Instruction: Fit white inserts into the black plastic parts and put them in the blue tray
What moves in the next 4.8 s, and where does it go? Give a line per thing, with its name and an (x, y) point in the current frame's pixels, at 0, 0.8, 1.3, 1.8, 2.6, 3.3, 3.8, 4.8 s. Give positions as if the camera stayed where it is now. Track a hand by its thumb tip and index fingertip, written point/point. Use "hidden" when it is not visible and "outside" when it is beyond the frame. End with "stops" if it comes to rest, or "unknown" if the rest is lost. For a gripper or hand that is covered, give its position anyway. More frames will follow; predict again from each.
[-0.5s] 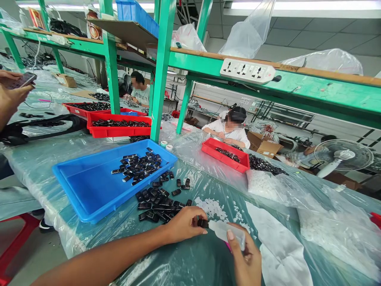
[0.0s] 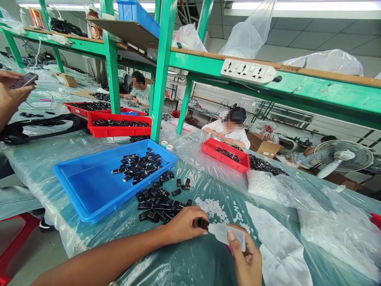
translucent squeeze bottle: (227, 234) (229, 237) (229, 235) (232, 232) (246, 228) (250, 239) (246, 244) (246, 244)
black plastic part: (202, 223) (204, 223) (204, 224) (203, 221) (203, 221) (205, 228) (204, 231) (199, 209)
left hand: (209, 236)/(209, 226) (209, 231)/(212, 226) (210, 233)/(211, 227) (210, 232)/(210, 224) (210, 233)/(210, 227) (210, 242)/(210, 233) (209, 247)/(209, 236) (202, 220)/(202, 212)
right hand: (230, 230)/(229, 230) (228, 234)/(231, 231) (229, 231)/(231, 230) (238, 226)/(231, 226) (241, 226)/(246, 221) (245, 231)/(257, 227) (236, 232)/(238, 223) (233, 235)/(232, 228)

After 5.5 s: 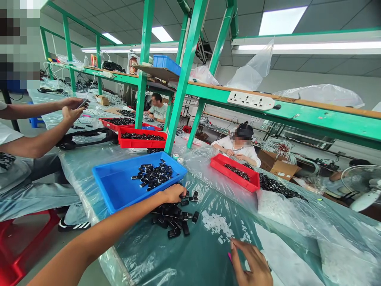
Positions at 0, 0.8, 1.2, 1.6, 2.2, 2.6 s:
black plastic part: (182, 195) (185, 194) (186, 194) (179, 187) (184, 201) (184, 204)
left hand: (179, 201)/(185, 199) (180, 204)/(187, 202) (184, 198)/(186, 196) (179, 191)/(180, 193) (187, 203)/(189, 204) (185, 207)/(191, 200)
right hand: (233, 248)/(230, 243) (234, 247)/(230, 243) (233, 247)/(229, 243) (232, 247)/(228, 244) (222, 237)/(221, 237) (190, 211)/(192, 204)

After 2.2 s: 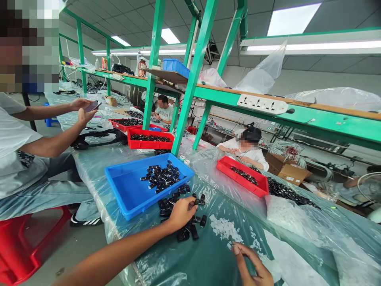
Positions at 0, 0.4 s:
right hand: (233, 243)/(231, 242) (199, 215)/(201, 207)

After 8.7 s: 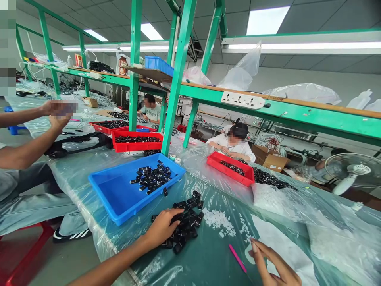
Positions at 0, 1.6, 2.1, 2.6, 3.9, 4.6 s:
translucent squeeze bottle: (250, 253) (250, 253) (255, 249) (256, 242) (245, 249) (245, 251)
black plastic part: hidden (216, 208) (215, 215) (217, 230) (219, 240) (219, 240)
pile of black plastic parts: (185, 222) (188, 211) stops
left hand: (179, 221)/(185, 210) (213, 205)/(220, 206) (221, 224)/(216, 216) (221, 236)/(220, 233) (226, 250)/(228, 244) (225, 250)/(226, 244)

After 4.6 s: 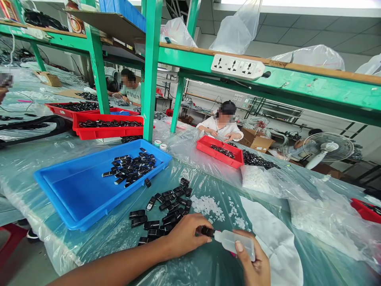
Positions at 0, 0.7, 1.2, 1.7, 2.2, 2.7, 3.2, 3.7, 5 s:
right hand: (238, 239)/(236, 235) (233, 246)/(234, 238) (235, 243)/(234, 237) (234, 242)/(234, 236) (238, 238)/(236, 235) (232, 243)/(234, 238) (235, 240)/(234, 235) (238, 238)/(236, 235) (234, 244)/(234, 237)

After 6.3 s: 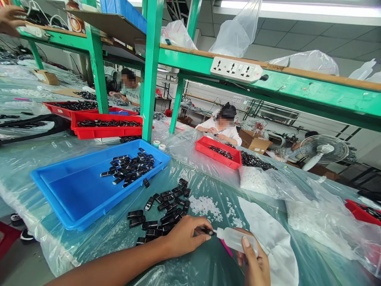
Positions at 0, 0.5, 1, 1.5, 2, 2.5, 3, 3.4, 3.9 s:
translucent squeeze bottle: (238, 240) (244, 234) (248, 231) (244, 240) (241, 234) (234, 239) (233, 242) (235, 240) (242, 231)
black plastic part: (207, 231) (209, 230) (208, 229) (208, 229) (207, 229) (205, 224) (205, 227) (206, 227) (206, 221)
left hand: (211, 238)/(215, 234) (211, 237)/(217, 232) (213, 237)/(216, 230) (213, 239)/(215, 232) (214, 238)/(215, 229) (212, 232)/(214, 225) (213, 235)/(214, 229) (214, 236)/(216, 229) (212, 226)/(212, 226)
right hand: (244, 233)/(237, 231) (254, 230)/(244, 233) (241, 227)/(242, 221) (249, 230)/(239, 217) (246, 229)/(241, 235) (236, 231)/(229, 228) (232, 235)/(230, 233) (237, 233)/(232, 230) (237, 233)/(242, 225)

